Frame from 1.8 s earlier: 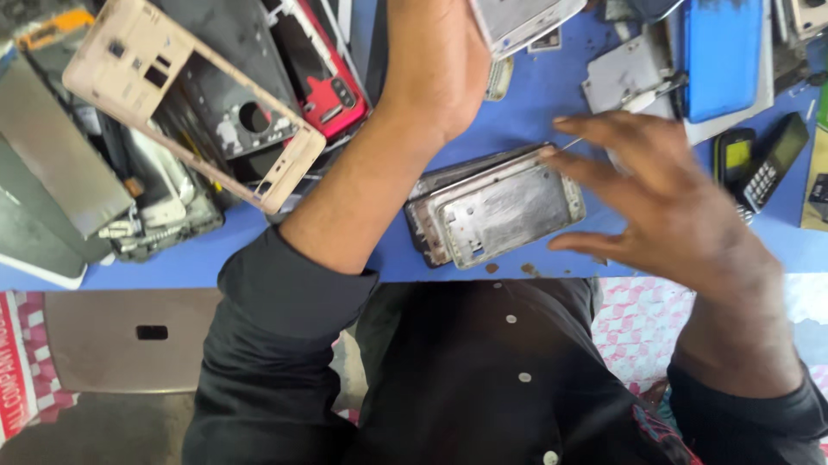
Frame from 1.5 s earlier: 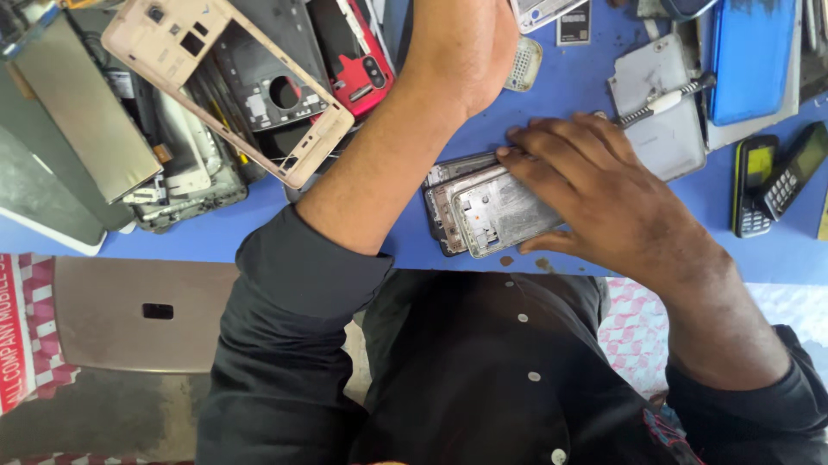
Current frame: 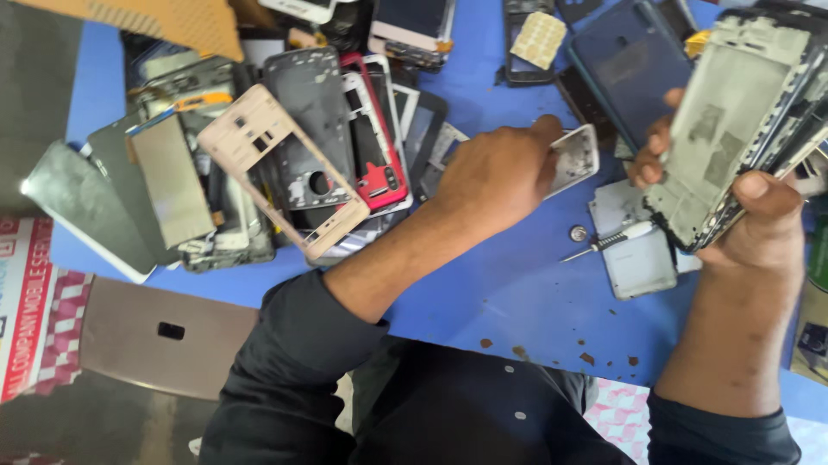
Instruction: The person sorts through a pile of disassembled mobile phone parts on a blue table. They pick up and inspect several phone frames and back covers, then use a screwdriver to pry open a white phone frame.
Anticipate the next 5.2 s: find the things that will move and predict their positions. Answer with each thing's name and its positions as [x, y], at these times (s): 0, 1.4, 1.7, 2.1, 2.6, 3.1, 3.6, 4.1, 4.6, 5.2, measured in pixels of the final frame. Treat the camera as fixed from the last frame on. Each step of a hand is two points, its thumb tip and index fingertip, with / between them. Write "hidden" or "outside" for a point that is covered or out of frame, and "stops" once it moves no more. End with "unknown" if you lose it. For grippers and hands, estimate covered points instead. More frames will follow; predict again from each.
stack of metal phone frames: [737, 123] outside [594, 39] stops
white phone frame: [569, 160] [562, 236] [574, 187] [533, 124] [544, 131] [551, 160] [554, 167] [533, 137] [557, 154] [573, 179]
black and white screwdriver: [621, 235] [621, 235] [621, 235] [616, 244] [670, 166] [629, 181] [615, 196] [640, 163] [721, 204] [656, 231]
left hand: [551, 155]/[545, 141] [587, 220]/[588, 204] [583, 161]/[584, 144] [523, 62]/[553, 58] [497, 68]/[581, 93] [562, 131]/[596, 127] [559, 158]/[598, 136] [485, 73]/[575, 87] [513, 94]/[594, 92] [533, 119]/[607, 127]
right hand: [740, 186]/[682, 103] [541, 34]/outside [709, 31]/[732, 33] [610, 261]/[616, 234] [657, 176]/[687, 126] [631, 194]/[611, 174] [629, 185]/[594, 185] [650, 171]/[651, 135] [760, 208]/[677, 188] [612, 214]/[630, 197]

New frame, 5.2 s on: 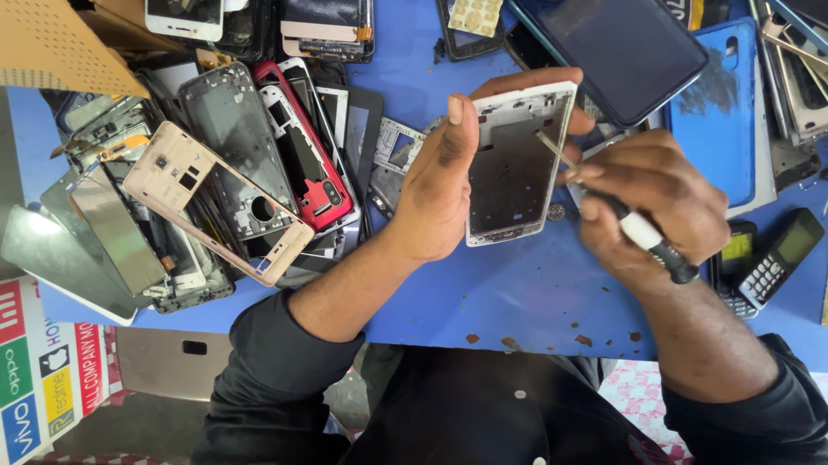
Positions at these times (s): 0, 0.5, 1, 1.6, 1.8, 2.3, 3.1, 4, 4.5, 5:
white phone frame: [516, 164] [519, 171] [518, 173] [516, 178] [515, 177] [527, 180] [536, 155] stops
black and white screwdriver: [618, 211] [625, 210] [620, 221] [626, 213] [628, 213] [618, 219] [578, 231] [580, 225] [587, 218] [585, 220]
left hand: [446, 109]/[555, 91] [447, 112]/[560, 100] [445, 116]/[558, 103] [444, 111]/[555, 105] [444, 109]/[555, 105] [468, 121]/[565, 105] [469, 126]/[546, 98] [482, 124]/[555, 104] [483, 124]/[562, 93] [481, 126]/[559, 96]
right hand: [575, 192]/[594, 169] [581, 198]/[599, 178] [581, 201]/[594, 188] [585, 198]/[591, 184] [586, 198]/[592, 184] [567, 195]/[585, 178] [536, 208]/[544, 204] [544, 210]/[560, 201] [548, 196]/[563, 192] [545, 200]/[560, 194]

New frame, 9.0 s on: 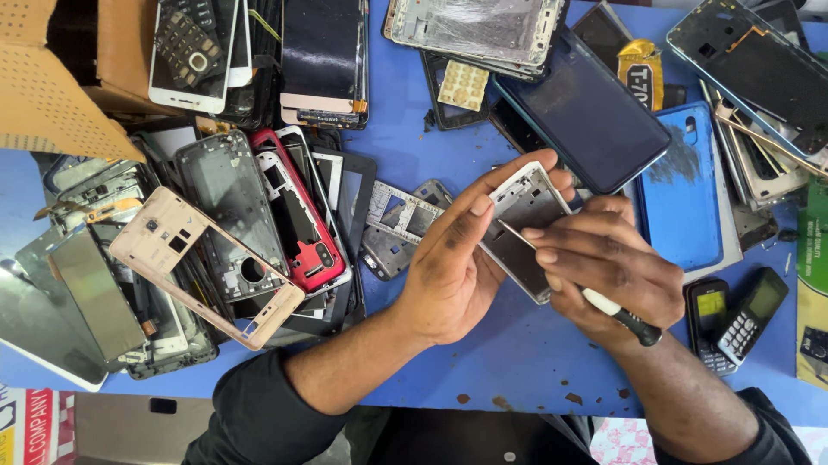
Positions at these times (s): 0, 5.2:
left hand: [477, 196]/[540, 168] [463, 179]/[482, 185]
right hand: [538, 261]/[554, 251] [545, 241]/[555, 241]

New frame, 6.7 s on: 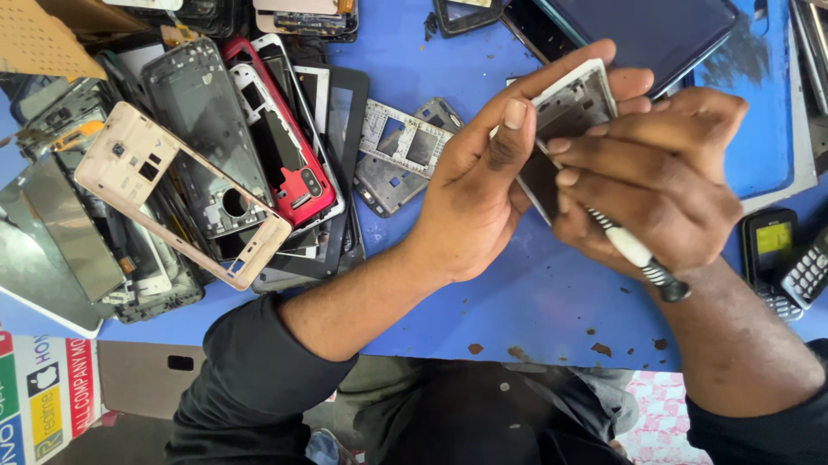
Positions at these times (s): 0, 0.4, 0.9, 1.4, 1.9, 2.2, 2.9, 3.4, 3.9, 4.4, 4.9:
white phone frame: [567, 132] [568, 135] [567, 138] [566, 139] [559, 141] [557, 142] [553, 140] [549, 141] [555, 142] [558, 145] hidden
black and white screwdriver: [604, 226] [611, 231] [609, 236] [611, 230] [610, 224] [612, 214] [613, 213] [605, 216] [611, 216] [613, 231] [622, 229]
left hand: [511, 116]/[584, 80] [506, 116]/[584, 88] [510, 110]/[584, 89] [504, 111]/[584, 94] [497, 100]/[581, 83] [491, 100]/[577, 78] [485, 103]/[567, 84] [486, 101]/[566, 85] [492, 104]/[572, 88] [496, 111]/[577, 104] unknown
right hand: [561, 177]/[576, 186] [549, 187]/[574, 194] [557, 183]/[575, 202] [552, 176]/[577, 189] [552, 176]/[577, 186] [553, 169]/[576, 169] [548, 175]/[570, 175] [543, 172]/[567, 171] [550, 170]/[576, 172] [552, 183]/[575, 190] [562, 189]/[581, 190]

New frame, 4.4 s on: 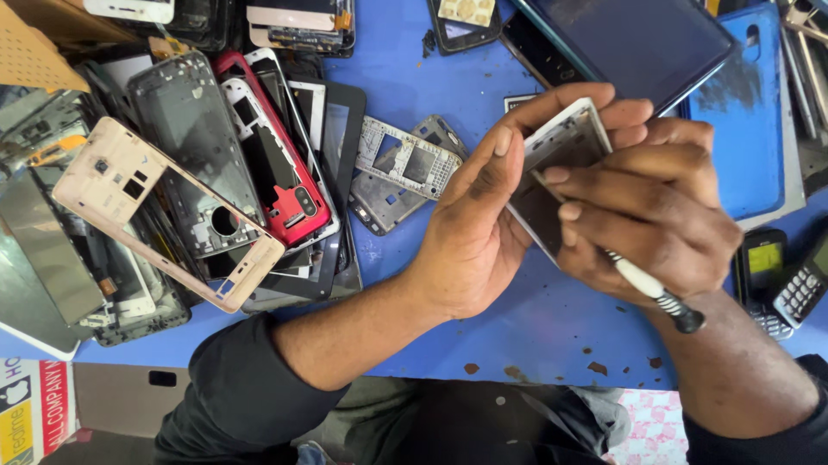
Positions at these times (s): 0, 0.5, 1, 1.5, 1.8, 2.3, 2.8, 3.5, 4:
black and white screwdriver: [613, 256] [622, 253] [627, 255] [614, 262] [626, 260] [618, 251] [624, 245] [618, 245] [633, 239]
right hand: [551, 205]/[575, 214] [561, 211]/[581, 214] [566, 211]/[584, 216] [556, 230]/[577, 229] [563, 227]/[585, 225] [554, 221]/[574, 216] [560, 214]/[573, 211] [553, 219]/[572, 211] [565, 202]/[583, 204]

